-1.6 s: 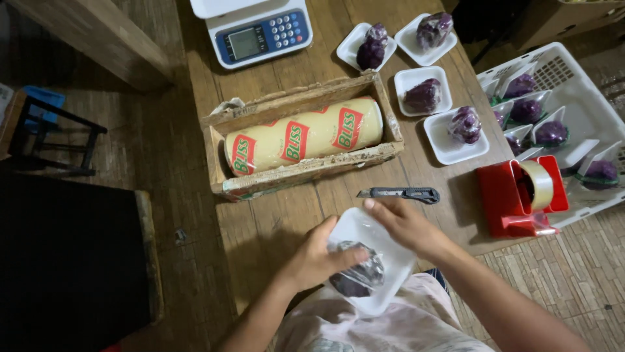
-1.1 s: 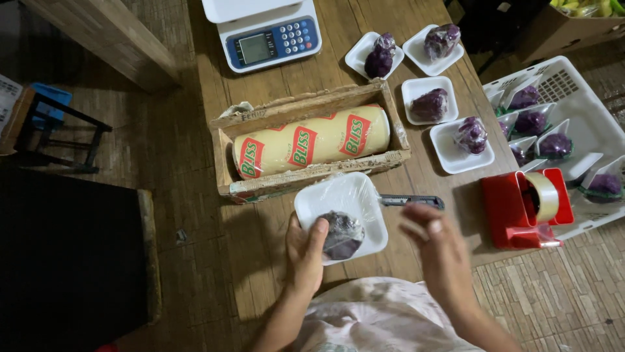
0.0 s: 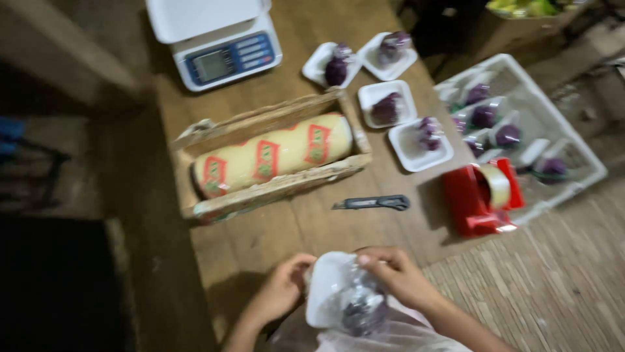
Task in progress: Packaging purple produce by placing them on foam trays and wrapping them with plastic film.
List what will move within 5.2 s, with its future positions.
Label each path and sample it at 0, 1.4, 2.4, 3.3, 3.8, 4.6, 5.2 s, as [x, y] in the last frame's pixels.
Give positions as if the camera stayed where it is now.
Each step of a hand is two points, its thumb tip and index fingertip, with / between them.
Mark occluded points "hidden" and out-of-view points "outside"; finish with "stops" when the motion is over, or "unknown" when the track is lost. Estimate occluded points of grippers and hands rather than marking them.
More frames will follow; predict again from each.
white foam tray with purple cabbage: [347, 295] [344, 309] [345, 312] [354, 310] [354, 311] [343, 240] [348, 267]
left hand: [312, 278]/[325, 276] [321, 232]/[317, 239] [310, 244]/[307, 260] [353, 267]/[366, 280] [327, 247]/[344, 253] [301, 245]/[307, 227] [296, 257]/[323, 245]
right hand: [360, 259]/[352, 270] [354, 277]/[371, 290] [361, 285]/[362, 297] [375, 262]/[371, 285] [360, 274]/[375, 300] [373, 209]/[358, 221] [381, 235]/[368, 261]

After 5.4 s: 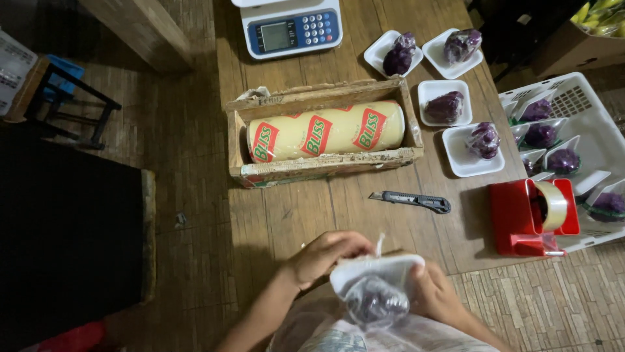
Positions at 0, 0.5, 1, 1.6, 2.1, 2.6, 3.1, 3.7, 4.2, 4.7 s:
white foam tray with purple cabbage: [377, 288] [378, 304] [380, 307] [380, 308] [382, 311] [376, 309] [374, 301] [378, 248] [372, 211] [370, 205]
left hand: [353, 242]/[373, 252] [380, 266]/[372, 270] [371, 231]/[364, 238] [351, 240]/[344, 254] [370, 234]/[362, 249] [375, 275]/[371, 280] [369, 279]/[378, 280] [338, 234]/[353, 233] [372, 214]/[353, 199] [382, 262]/[325, 183]
right hand: [418, 265]/[384, 271] [421, 292]/[379, 281] [420, 295]/[381, 287] [420, 292]/[386, 284] [428, 314]/[387, 292] [422, 302]/[384, 286] [421, 280]/[389, 280] [417, 222]/[406, 248] [411, 183]/[384, 198] [402, 177]/[382, 194]

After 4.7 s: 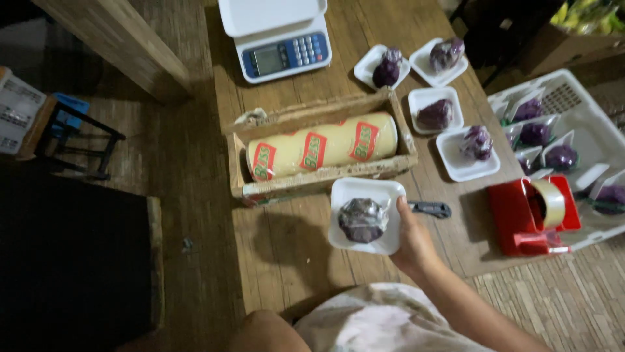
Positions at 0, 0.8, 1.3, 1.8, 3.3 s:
white foam tray with purple cabbage: [366, 216] [375, 195] [351, 192] [376, 213] [374, 216]
left hand: [371, 270]/[315, 198] [392, 267]/[383, 211] [340, 208]/[339, 195] [407, 232]/[386, 226] [394, 235]/[361, 219]
right hand: [394, 187]/[378, 205] [413, 183]/[386, 181] [410, 202]/[403, 183] [410, 228]/[411, 209] [456, 258]/[451, 251]

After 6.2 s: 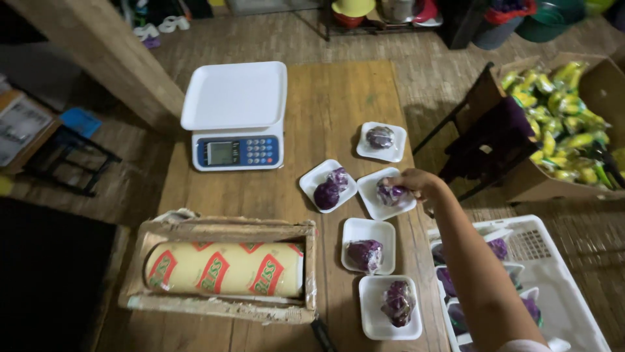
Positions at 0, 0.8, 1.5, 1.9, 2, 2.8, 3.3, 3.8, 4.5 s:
white foam tray with purple cabbage: [388, 193] [404, 186] outside [219, 347] [225, 342] outside stops
Bliss plastic film roll: [225, 270] [225, 270] [225, 270] [225, 270] [225, 270] [225, 270] [227, 269] [238, 256] [235, 266]
right hand: [381, 182]/[394, 188] [419, 181]/[417, 167] outside/[259, 327] [248, 346]/[250, 337] [252, 350]/[253, 339] [276, 347]/[279, 340] [307, 278]/[316, 262] [318, 263]/[317, 241] [317, 259]/[314, 241]

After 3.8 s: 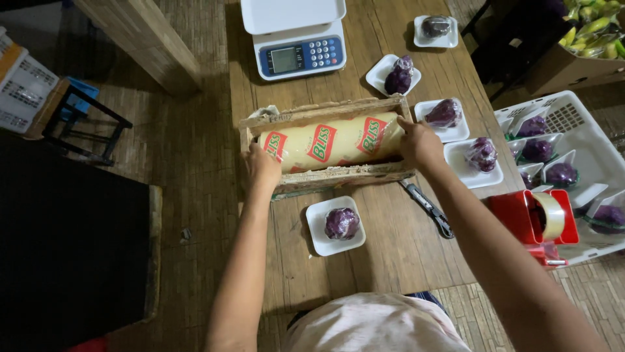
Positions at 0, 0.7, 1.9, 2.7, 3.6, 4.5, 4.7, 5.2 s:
Bliss plastic film roll: [332, 141] [335, 146] [332, 148] [336, 152] [330, 157] [327, 165] stops
left hand: [269, 156]/[260, 152] [263, 143]/[264, 140] [329, 140]/[328, 138] [310, 151]/[298, 143] [256, 121]/[263, 122] [348, 131]/[343, 140] [354, 124]/[349, 134] [359, 118]/[339, 139]
right hand: [404, 136]/[398, 120] [404, 132]/[396, 120] [393, 102]/[391, 103] [411, 96]/[408, 99] [452, 95]/[452, 97] [348, 126]/[345, 128] [372, 148]/[382, 152] [331, 236]/[348, 227]

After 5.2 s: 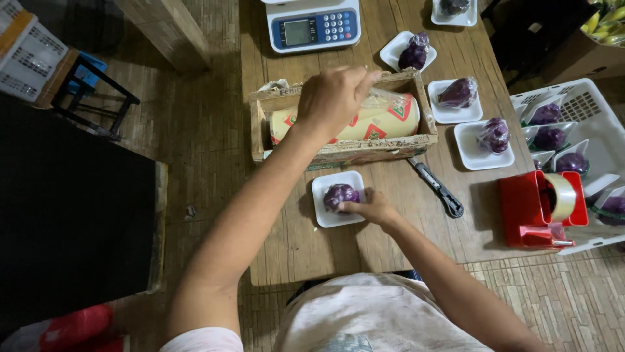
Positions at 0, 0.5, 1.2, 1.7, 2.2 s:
white foam tray with purple cabbage: [340, 198] [329, 193] [337, 197] [355, 161] [362, 152]
left hand: [379, 75]/[357, 99] [380, 83]/[361, 103] [382, 85]/[360, 103] [393, 69]/[375, 95] [422, 72]/[393, 99]
right hand: [340, 206]/[356, 200] [327, 193]/[348, 187] [343, 193]/[350, 188] [367, 166]/[369, 150] [358, 144]/[363, 135]

